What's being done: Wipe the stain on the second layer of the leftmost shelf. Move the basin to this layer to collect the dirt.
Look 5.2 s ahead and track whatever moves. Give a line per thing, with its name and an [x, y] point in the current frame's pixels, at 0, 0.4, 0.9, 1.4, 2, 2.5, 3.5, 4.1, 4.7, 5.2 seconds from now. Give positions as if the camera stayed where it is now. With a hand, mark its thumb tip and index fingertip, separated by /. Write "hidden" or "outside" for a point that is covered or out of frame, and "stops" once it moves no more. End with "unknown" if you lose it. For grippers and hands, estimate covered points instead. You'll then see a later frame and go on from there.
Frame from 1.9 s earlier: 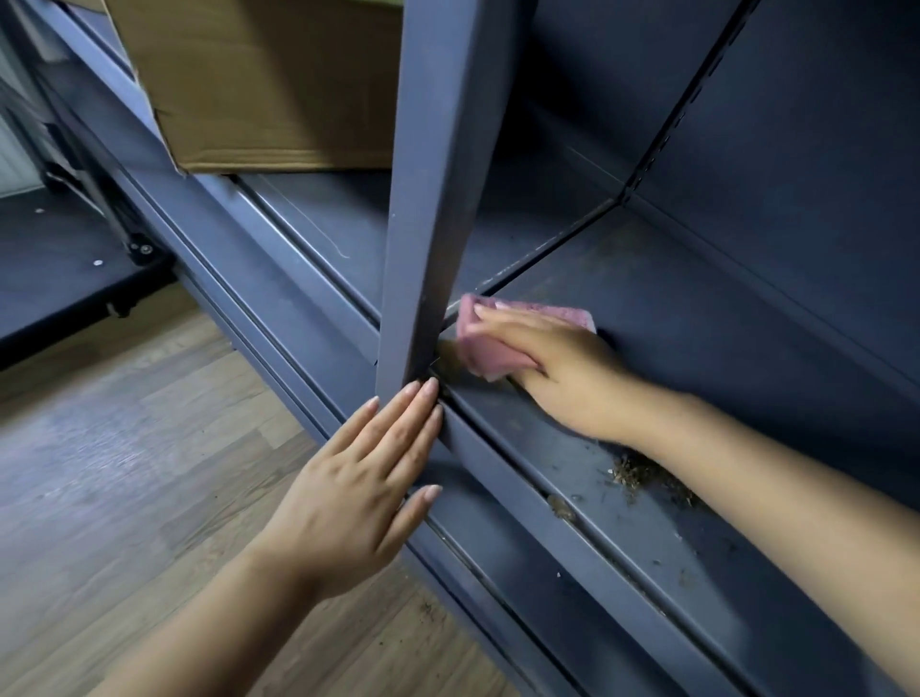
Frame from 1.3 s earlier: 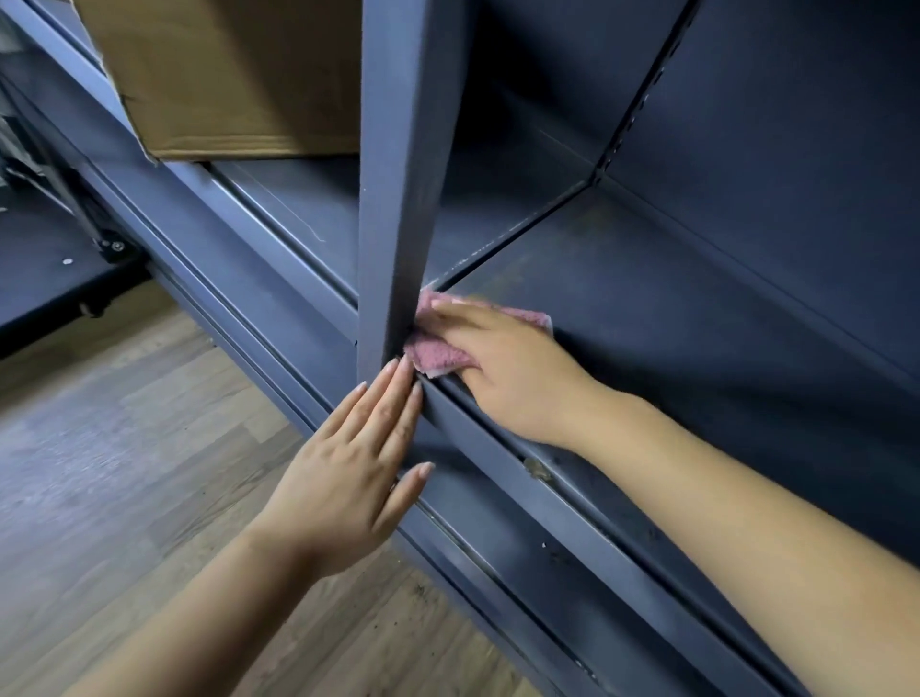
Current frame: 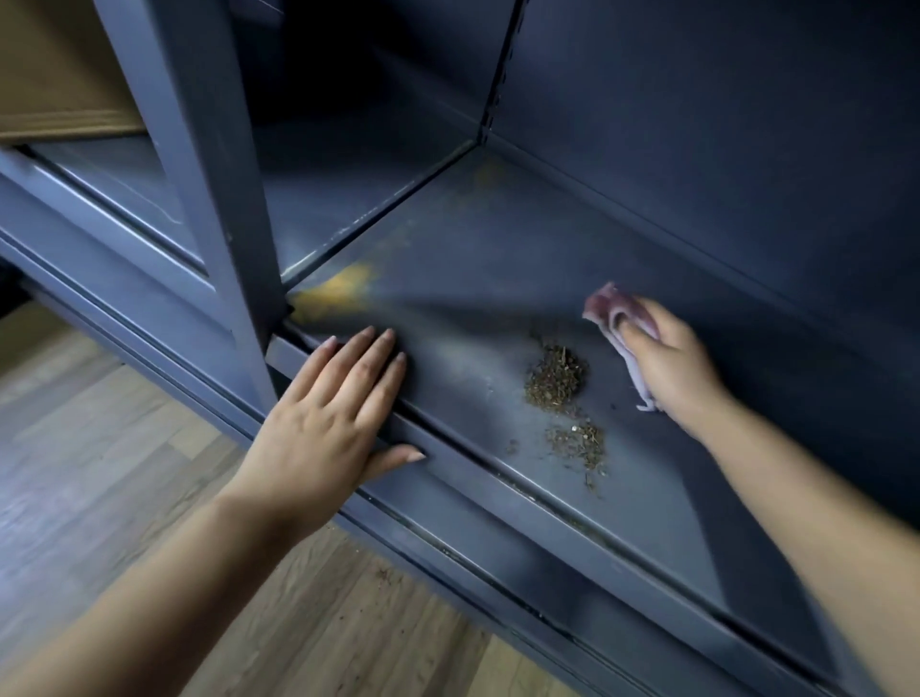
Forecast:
pink cleaning cloth: [621, 333] [561, 339] [516, 389] [662, 435] [530, 290] [476, 370] hidden hidden hidden hidden
left hand: [428, 427]/[392, 344] [428, 426]/[389, 346] [427, 424]/[387, 348] [428, 424]/[392, 347] [419, 419]/[376, 332] [418, 418]/[370, 341] unknown
right hand: [611, 317]/[600, 287] [559, 334]/[534, 317] [509, 382]/[488, 372] [644, 418]/[633, 403] [531, 284]/[510, 258] [481, 372]/[457, 364] unknown

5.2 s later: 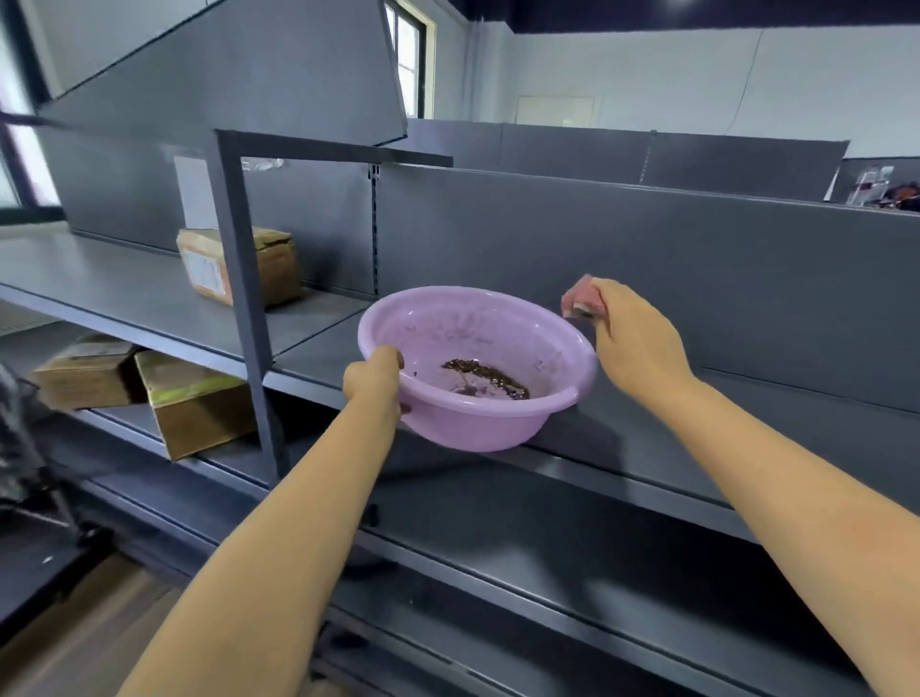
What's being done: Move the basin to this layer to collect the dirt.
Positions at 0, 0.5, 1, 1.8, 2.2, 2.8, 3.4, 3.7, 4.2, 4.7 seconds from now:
pink cleaning cloth: [585, 300] [321, 392] [304, 547] [399, 486] [360, 501] [368, 505] [367, 525] [394, 520] [369, 577] [445, 522]
purple plastic basin: [476, 366] [203, 472] [219, 647] [336, 589] [337, 578] [347, 576] [353, 584] [360, 586] [366, 589] [390, 592]
left hand: [397, 366]/[389, 364] [53, 507]/[55, 490] outside [270, 632]/[273, 622] [273, 617]/[275, 611] [285, 610]/[287, 603] [293, 616]/[294, 608] [298, 619]/[299, 612] [308, 616]/[310, 610] [328, 614]/[331, 607]
right hand: [611, 310]/[567, 308] [336, 406]/[318, 384] [322, 556]/[301, 557] [397, 490]/[393, 480] [360, 510]/[347, 491] [379, 509]/[361, 493] [378, 532]/[364, 518] [407, 536]/[392, 514] [394, 564]/[373, 544] [461, 496]/[460, 481]

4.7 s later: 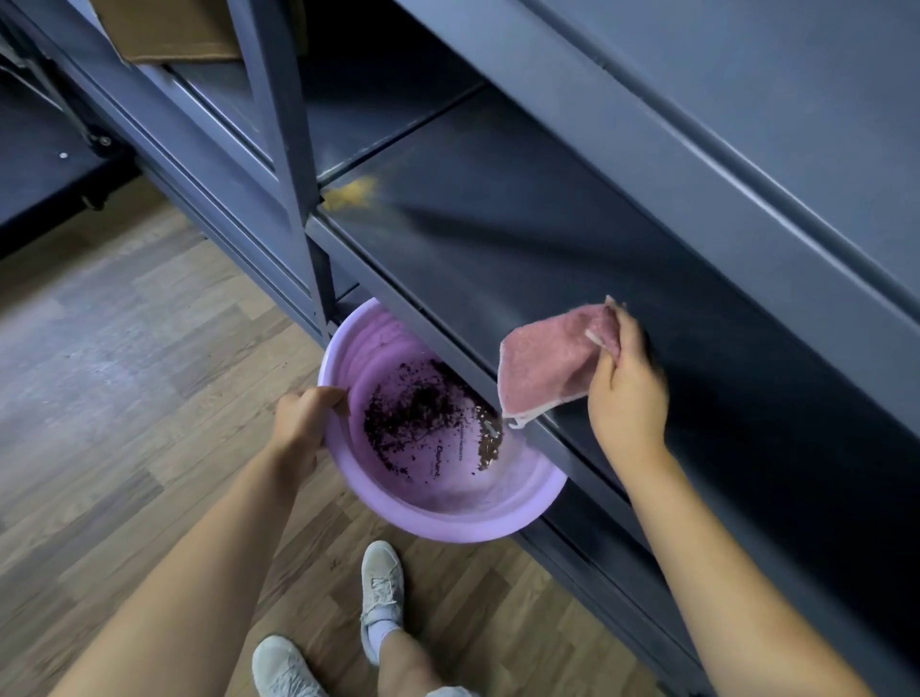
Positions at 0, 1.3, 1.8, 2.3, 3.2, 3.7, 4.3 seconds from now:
pink cleaning cloth: [553, 362] [368, 346] [394, 452] [612, 622] [891, 693] [790, 649] [605, 573]
purple plastic basin: [436, 424] [381, 408] [361, 497] [411, 543] [707, 422] [703, 414] [703, 414]
left hand: [341, 408]/[348, 404] [293, 415]/[295, 413] [223, 525]/[229, 520] [223, 613]/[222, 608] [674, 499]/[659, 479] [681, 553]/[641, 578] [564, 585]/[553, 534]
right hand: [602, 336]/[608, 305] [373, 352]/[373, 314] [438, 520]/[419, 449] [635, 651]/[678, 578] outside [797, 677]/[845, 622] [602, 594]/[624, 561]

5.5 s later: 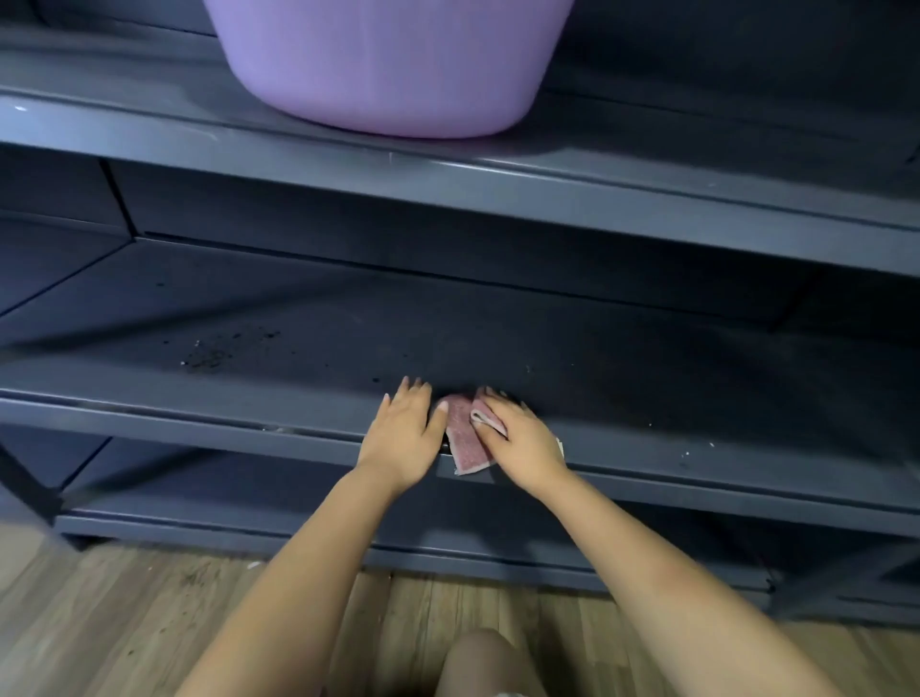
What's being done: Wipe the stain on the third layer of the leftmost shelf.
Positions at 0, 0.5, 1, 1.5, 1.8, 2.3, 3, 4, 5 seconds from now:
pink cleaning cloth: [473, 431] [529, 409] [569, 408] [552, 410] [538, 392] [543, 420] [710, 429] [700, 429] [641, 409]
left hand: [441, 399]/[429, 379] [512, 386]/[494, 382] [524, 383]/[510, 394] [521, 374]/[513, 390] [534, 363]/[540, 388] [501, 392]/[519, 393] [597, 418]/[600, 420] [614, 462]/[584, 426] [616, 446]/[566, 391]
right hand: [474, 415]/[478, 385] [560, 343]/[550, 359] [624, 346]/[612, 359] [591, 365]/[589, 401] [545, 385]/[534, 358] [574, 382]/[560, 382] [724, 403]/[717, 406] [688, 428]/[667, 402] [629, 399]/[627, 387]

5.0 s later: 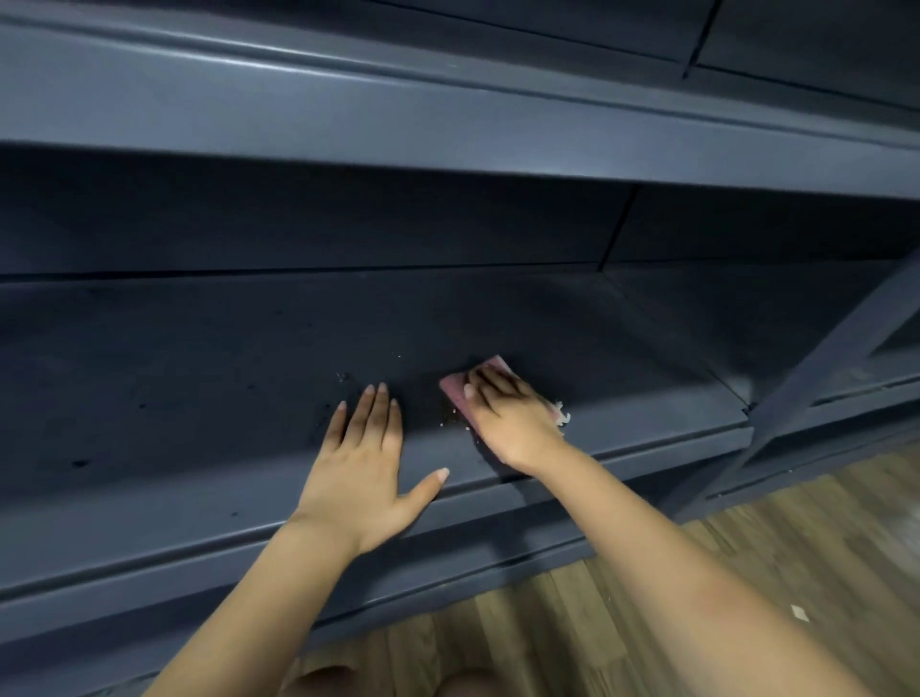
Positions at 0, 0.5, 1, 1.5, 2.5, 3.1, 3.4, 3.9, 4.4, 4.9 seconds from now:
pink cleaning cloth: [486, 392] [480, 398] [513, 390] [561, 347] [571, 344] [529, 335] [658, 374] [585, 336] [556, 333] [625, 317]
left hand: [451, 465]/[393, 395] [440, 452]/[383, 430] [435, 454]/[377, 427] [432, 460]/[376, 424] [431, 459]/[375, 420] [458, 442]/[399, 406] [611, 446]/[551, 364] [599, 432]/[540, 360] [606, 411]/[537, 353] [562, 380]/[508, 336]
right hand: [469, 385]/[468, 367] [470, 387]/[477, 355] [498, 378]/[503, 350] [554, 335]/[550, 335] [559, 327]/[557, 319] [529, 326]/[503, 320] [647, 363]/[626, 353] [587, 323]/[565, 321] [551, 325]/[528, 317] [621, 311]/[613, 306]

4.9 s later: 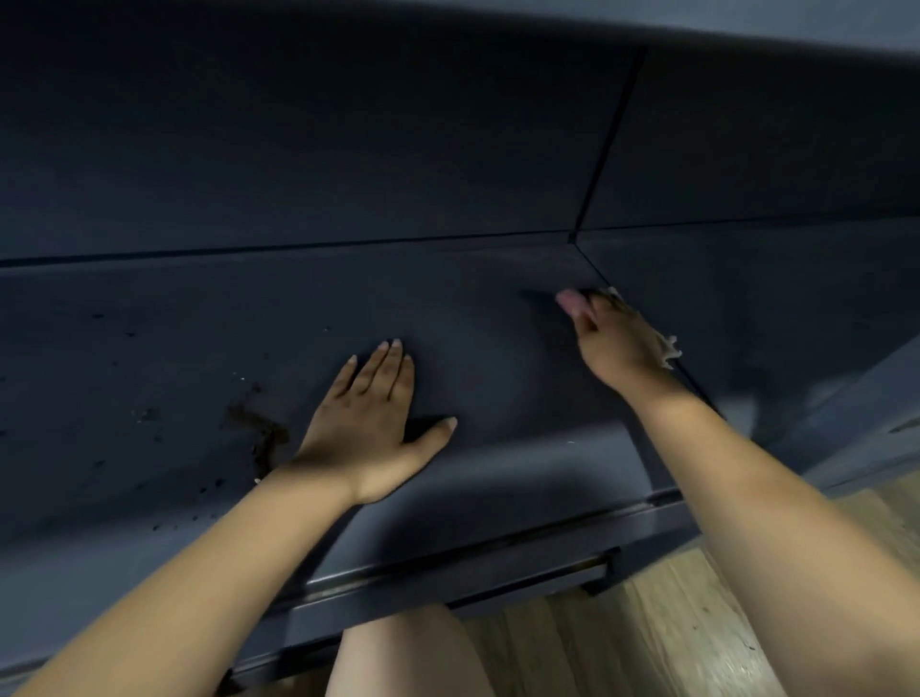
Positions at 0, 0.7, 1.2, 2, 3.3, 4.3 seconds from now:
pink cleaning cloth: [589, 309] [576, 277] [376, 297] [260, 340] [304, 382] [193, 447]
left hand: [456, 418]/[411, 342] [452, 409]/[410, 338] [450, 408]/[414, 336] [110, 501]/[129, 403] outside/[17, 463] outside/[9, 464]
right hand: [581, 302]/[577, 292] [568, 273]/[568, 265] [368, 287]/[347, 276] [240, 344]/[249, 339] [274, 367]/[263, 356] [155, 430]/[157, 428]

